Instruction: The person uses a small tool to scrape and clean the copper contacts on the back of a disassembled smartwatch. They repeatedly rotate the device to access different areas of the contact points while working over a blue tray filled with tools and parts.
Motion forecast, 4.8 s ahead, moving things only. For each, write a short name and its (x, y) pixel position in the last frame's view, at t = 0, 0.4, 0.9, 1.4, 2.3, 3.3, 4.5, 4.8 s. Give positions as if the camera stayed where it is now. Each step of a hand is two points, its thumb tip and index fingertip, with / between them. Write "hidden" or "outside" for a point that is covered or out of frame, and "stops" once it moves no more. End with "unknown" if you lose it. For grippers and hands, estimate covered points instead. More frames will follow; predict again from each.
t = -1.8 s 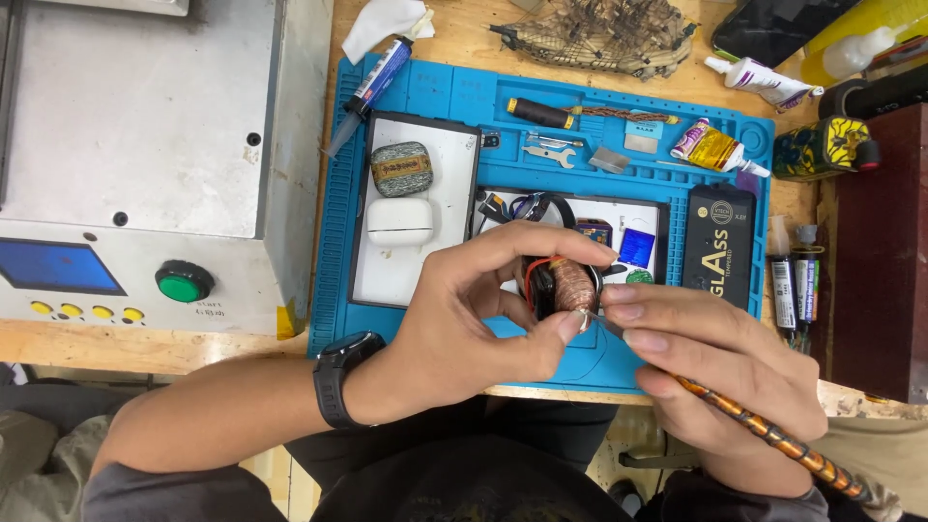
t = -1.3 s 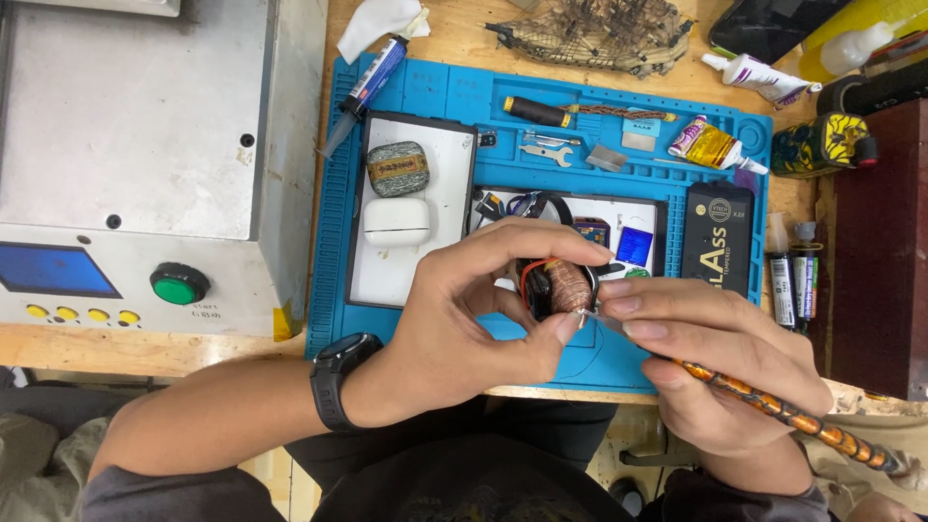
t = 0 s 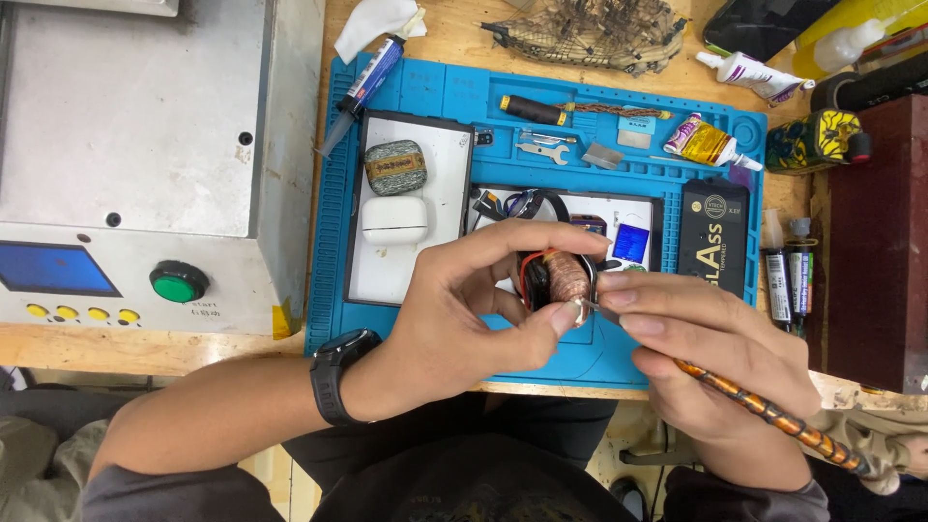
scraper tool with orange-black patterned handle: (740, 396) (731, 405) (737, 406) (731, 406) (755, 386) (698, 399) (723, 385) (727, 399)
left hand: (577, 307)/(596, 246) (576, 314)/(594, 249) (573, 313)/(597, 246) (570, 307)/(591, 247) (576, 328)/(601, 256) (565, 295)/(588, 238) (565, 292)/(583, 231) (569, 294)/(585, 228)
right hand: (640, 358)/(630, 324) (625, 370)/(622, 334) (629, 357)/(623, 330) (627, 368)/(616, 328) (673, 384)/(638, 329) (621, 349)/(612, 315) (636, 348)/(622, 309) (629, 355)/(617, 312)

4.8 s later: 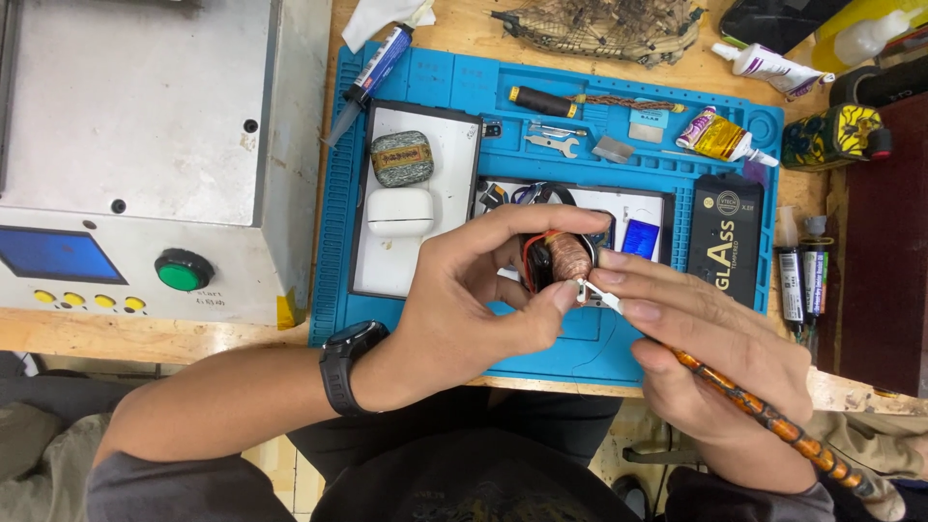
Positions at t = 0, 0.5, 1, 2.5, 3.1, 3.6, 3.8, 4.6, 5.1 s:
smartwatch body wrapped in copper-colored bands: (558, 262) (563, 272) (566, 277) (594, 303) (584, 308) stops
scraper tool with orange-black patterned handle: (740, 399) (724, 421) (705, 450) (691, 381) (680, 381) (678, 378) (680, 381) (686, 394) (683, 393)
left hand: (577, 288)/(595, 220) (581, 305)/(593, 232) (574, 310)/(593, 241) (586, 341)/(570, 287) (579, 327)/(564, 284) (580, 330)/(564, 281) (581, 335)/(566, 287) (586, 350)/(571, 292) (584, 347)/(567, 288)
right hand: (638, 352)/(626, 307) (642, 393)/(627, 338) (623, 419)/(623, 352) (589, 356)/(610, 315) (582, 349)/(599, 317) (579, 347)/(600, 313) (580, 355)/(600, 315) (601, 344)/(600, 346) (603, 331)/(599, 345)

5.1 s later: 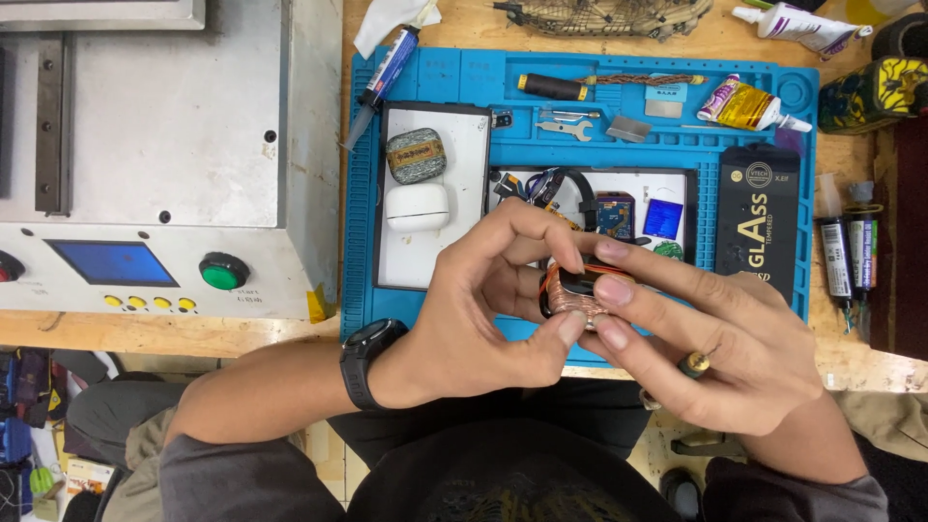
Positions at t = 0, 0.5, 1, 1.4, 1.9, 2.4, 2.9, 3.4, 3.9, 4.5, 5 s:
smartwatch body wrapped in copper-colored bands: (580, 291) (585, 295) (586, 295) (585, 287) (588, 251) (595, 262) (607, 281) (588, 284) stops
scraper tool with orange-black patterned handle: (690, 368) (695, 367) (698, 366) (695, 355) outside (878, 269) (879, 275) (703, 444) (700, 420) (688, 414) (687, 412)
left hand: (583, 324)/(565, 268) (577, 316)/(572, 272) (587, 332)/(572, 277) (588, 320)/(563, 269) (591, 247)/(597, 203) (605, 267)/(621, 232) (613, 290)/(637, 253) (598, 297)/(617, 246) (598, 300)/(624, 268) (592, 299)/(619, 265) (589, 298)/(617, 264)
right hand: (610, 311)/(603, 324) (594, 329)/(607, 326) (605, 326)/(608, 326) (593, 332)/(610, 308) outside/(902, 184) (804, 216)/(790, 227) (808, 214)/(797, 217) (639, 383)/(642, 358) (632, 372)/(635, 356) (618, 365)/(623, 348) (615, 359)/(622, 343)

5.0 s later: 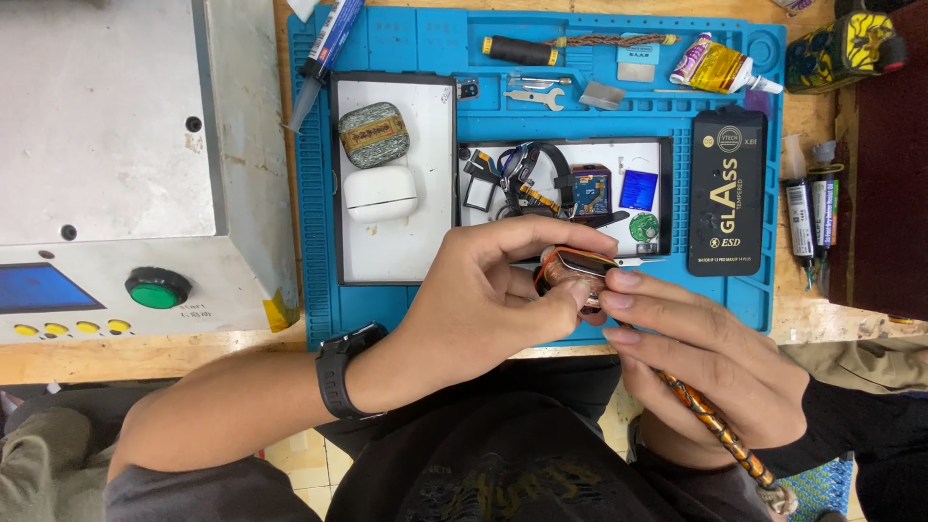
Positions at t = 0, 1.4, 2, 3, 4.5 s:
smartwatch body wrapped in copper-colored bands: (577, 277) (583, 268) (590, 284) (584, 268) (546, 262)
scraper tool with orange-black patterned handle: (693, 402) (698, 378) (650, 379) (631, 365) (696, 315)
left hand: (586, 290)/(613, 251) (584, 290)/(605, 237) (599, 307)/(620, 252) (597, 287)/(612, 248) (553, 313)/(566, 206)
right hand: (613, 350)/(622, 334) (669, 354)/(666, 290) (603, 320)/(631, 320) (581, 302)/(606, 296) (590, 294)/(613, 249)

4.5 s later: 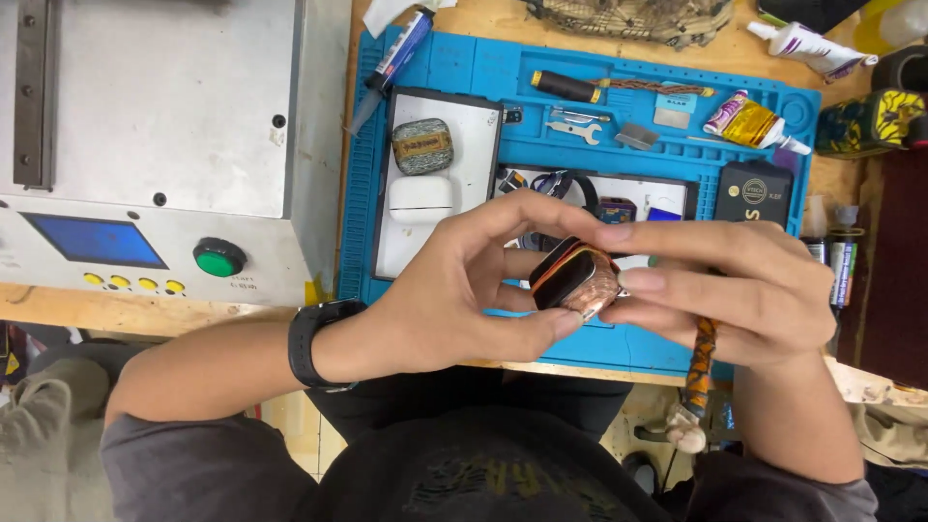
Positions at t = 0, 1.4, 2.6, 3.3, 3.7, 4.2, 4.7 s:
smartwatch body wrapped in copper-colored bands: (574, 280) (568, 278) (565, 264) stops
scraper tool with orange-black patterned handle: (703, 345) (680, 353) (675, 339) (668, 334) stops
left hand: (576, 325)/(599, 233) (572, 309)/(587, 245) (573, 295)/(592, 228) stops
right hand: (609, 315)/(635, 276) (600, 308)/(602, 282) (611, 284)/(593, 269) (599, 282)/(584, 272) stops

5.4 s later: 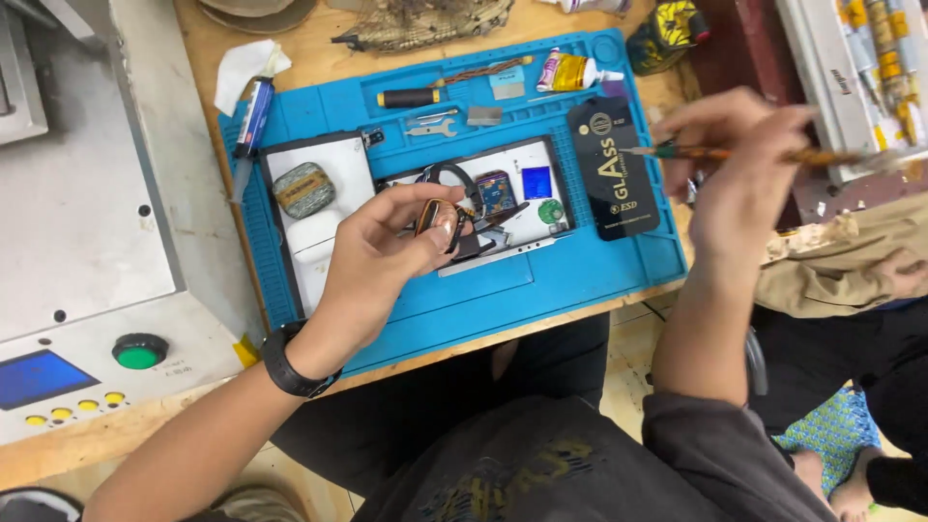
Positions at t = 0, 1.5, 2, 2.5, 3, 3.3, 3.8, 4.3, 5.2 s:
smartwatch body wrapped in copper-colored bands: (441, 225) (446, 249) (439, 251) (437, 249) (435, 250) (436, 245) (397, 215) (430, 266) (475, 209)
scraper tool with orange-black patterned handle: (747, 155) (616, 337) (540, 337) (536, 335) (535, 334) (544, 328) (650, 112) (587, 131) (741, 43)
left hand: (445, 227)/(452, 197) (457, 267)/(464, 219) (454, 267)/(457, 222) (449, 266)/(453, 218) (447, 269)/(451, 221) (449, 265)/(453, 217) (411, 219)/(409, 178) (438, 268)/(430, 224) (496, 216)/(491, 176)
right hand: (797, 121)/(663, 125) (585, 322)/(581, 298) (507, 315)/(499, 298) (498, 300)/(487, 292) (497, 300)/(488, 292) (510, 304)/(502, 286) (647, 31)/(580, 8) (593, 72)/(539, 97) outside/(638, 24)

